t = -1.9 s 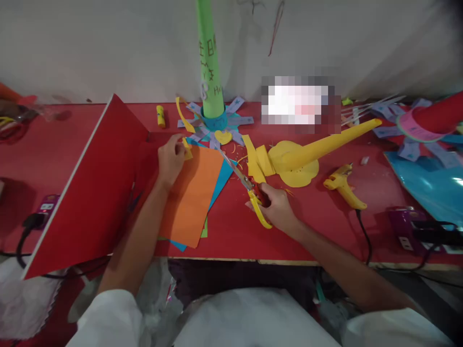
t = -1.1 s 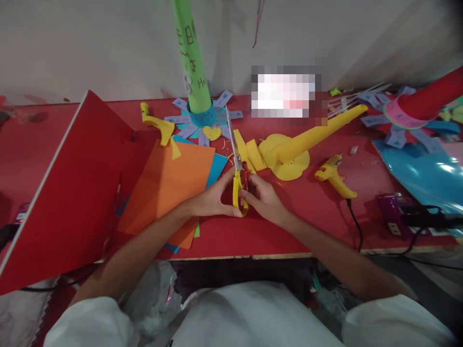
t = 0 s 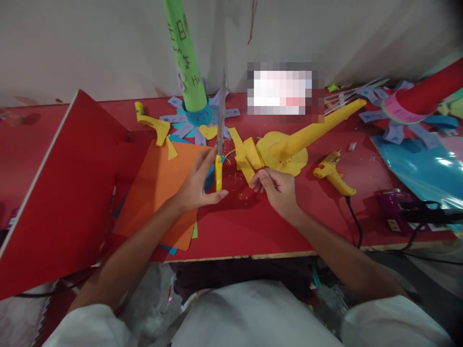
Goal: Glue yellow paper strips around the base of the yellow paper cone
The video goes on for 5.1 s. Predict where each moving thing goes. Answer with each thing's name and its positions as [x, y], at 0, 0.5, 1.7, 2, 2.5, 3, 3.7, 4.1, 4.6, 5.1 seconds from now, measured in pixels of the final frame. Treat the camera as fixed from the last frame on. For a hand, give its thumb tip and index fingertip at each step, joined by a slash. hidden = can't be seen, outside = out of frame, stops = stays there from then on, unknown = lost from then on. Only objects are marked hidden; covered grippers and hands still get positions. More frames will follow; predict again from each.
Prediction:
yellow-handled scissors: [219, 157] [197, 146] [180, 157] stops
yellow paper cone with flower base: [300, 140] [300, 140] [300, 140] [302, 138] [294, 125] [310, 117] stops
curved yellow paper strip: [253, 153] [253, 153] [260, 157] [252, 156] [253, 149] [254, 147] [278, 145] [268, 157] [268, 151] [265, 155]
long yellow paper strip: [241, 156] [241, 156] [247, 159] [246, 158] [249, 169] [249, 169] [249, 169] [244, 182] stops
folded yellow paper strips: hidden hidden hidden [251, 152] [251, 151] [248, 152] [255, 147] stops
left hand: [226, 194]/[219, 147] [197, 173]/[193, 137] [233, 164]/[260, 158] [232, 160]/[247, 153] [233, 151]/[241, 146] [233, 139]/[236, 142] [246, 148]/[254, 139] [249, 162]/[266, 154] [261, 157]/[254, 162] [261, 158]/[255, 148]

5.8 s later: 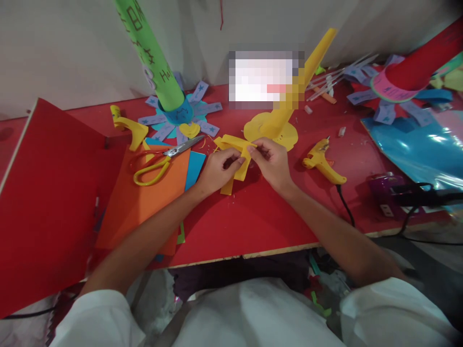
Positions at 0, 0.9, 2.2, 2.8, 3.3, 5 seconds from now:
curved yellow paper strip: [243, 163] [244, 166] [239, 177] [235, 177] [237, 178] [219, 172]
left hand: [245, 159]/[239, 165] [245, 157]/[239, 161] [238, 167]/[235, 168] [238, 168]/[235, 169] [238, 168]/[236, 170] [173, 129]/[181, 123]
right hand: [246, 147]/[251, 153] [246, 148]/[250, 157] [318, 155]/[322, 143] [305, 111]/[310, 107] [308, 108]/[309, 107] [396, 155]/[350, 135]

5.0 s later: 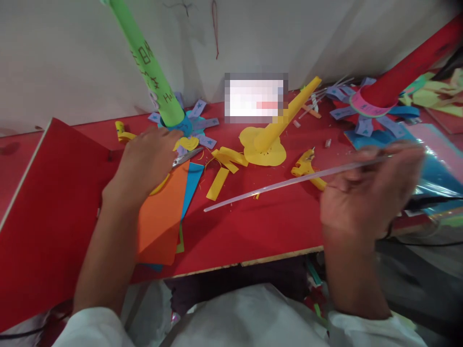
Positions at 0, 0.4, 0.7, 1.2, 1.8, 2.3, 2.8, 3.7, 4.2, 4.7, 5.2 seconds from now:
yellow glue gun: [307, 168] [307, 168] [307, 168] [299, 173] [284, 178] [291, 176] [289, 176] [284, 178] stops
long translucent glue stick: [300, 179] [260, 182] [226, 206] [229, 220] [229, 216] [228, 218] [227, 219] [223, 225] stops
left hand: [176, 144]/[182, 138] [253, 186]/[250, 191] [254, 184]/[249, 193] [261, 198]/[256, 208] [259, 199]/[253, 209] [258, 198]/[254, 211] [260, 200]/[254, 209] [260, 199]/[255, 211] [261, 200]/[252, 209] [261, 199]/[253, 212] [263, 201]/[254, 215]
right hand: [361, 167]/[326, 150] [269, 172]/[270, 178] [306, 171]/[318, 165] [300, 188]/[309, 187] [286, 196]/[299, 194] [286, 197]/[304, 196] [285, 197]/[304, 196] [279, 200]/[296, 197] [278, 201]/[294, 197] stops

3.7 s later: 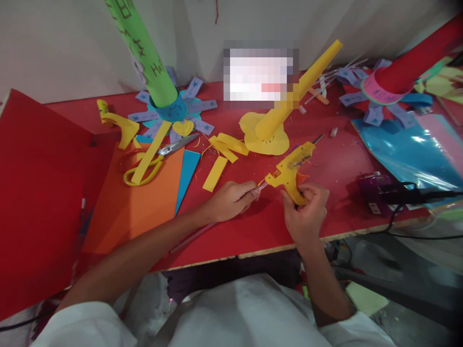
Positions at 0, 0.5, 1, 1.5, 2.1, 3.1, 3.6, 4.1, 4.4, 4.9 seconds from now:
yellow glue gun: [291, 169] [291, 168] [289, 170] [289, 171] [285, 172] [280, 174] [280, 175] [286, 174] [280, 157] [256, 160]
long translucent glue stick: [220, 218] [220, 218] [219, 219] [220, 218] [221, 225] [229, 237] [229, 238] [277, 246] [373, 224] [357, 187]
left hand: [260, 191]/[254, 203] [261, 192]/[251, 201] [261, 192]/[252, 204] [264, 193]/[253, 208] [267, 200]/[248, 211] [260, 196]/[269, 183] [260, 196]/[268, 182] [246, 191]/[262, 182] [208, 163]/[217, 162] [221, 181]/[214, 164]
right hand: [280, 193]/[298, 190] [279, 193]/[296, 189] [278, 193]/[296, 190] [278, 195]/[293, 191] [279, 196]/[300, 177] [277, 193]/[293, 169] [277, 193]/[287, 171] [281, 189]/[290, 175] [278, 168]/[277, 170] [252, 166]/[253, 161]

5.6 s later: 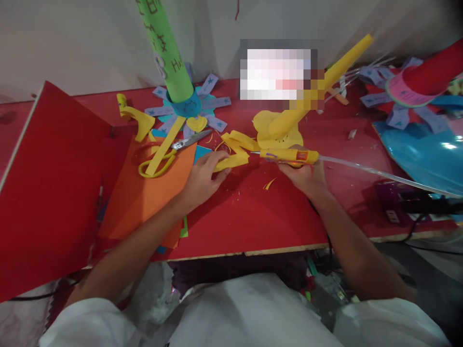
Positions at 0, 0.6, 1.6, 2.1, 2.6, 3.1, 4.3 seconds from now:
yellow glue gun: [289, 155] [292, 156] [282, 162] [283, 160] [283, 160] [281, 160] [285, 160]
curved yellow paper strip: [231, 162] [229, 176] [227, 175] [239, 192] [245, 185] [249, 188] [240, 171]
left hand: [228, 169]/[229, 159] [220, 174]/[227, 181] [247, 199]/[250, 191] [251, 206]/[255, 164] [229, 178]/[236, 146] [250, 193]/[257, 194] [237, 181]/[243, 180]
right hand: [276, 160]/[276, 157] [276, 161]/[277, 158] [268, 166]/[279, 166] [271, 165]/[280, 166] [271, 165]/[279, 165] [270, 164]/[279, 165] [274, 164]/[283, 164]

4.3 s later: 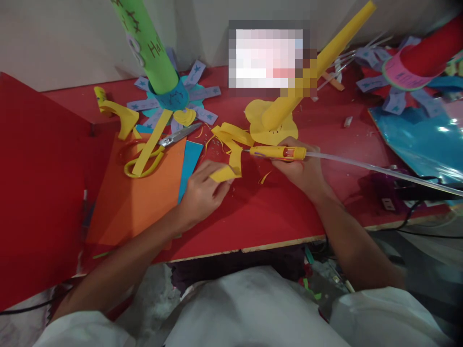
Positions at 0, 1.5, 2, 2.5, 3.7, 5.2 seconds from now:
yellow glue gun: [279, 152] [272, 160] [273, 159] [274, 159] [285, 149] [286, 149]
long translucent glue stick: [382, 170] [374, 157] [375, 155] [374, 156] [385, 167] [384, 166]
curved yellow paper strip: [230, 168] [245, 187] [245, 187] [245, 186] [245, 178] [241, 179]
left hand: [229, 177]/[235, 176] [235, 194]/[245, 197] [235, 194]/[245, 196] [237, 195]/[245, 196] [240, 191]/[257, 174] [239, 191]/[241, 181]

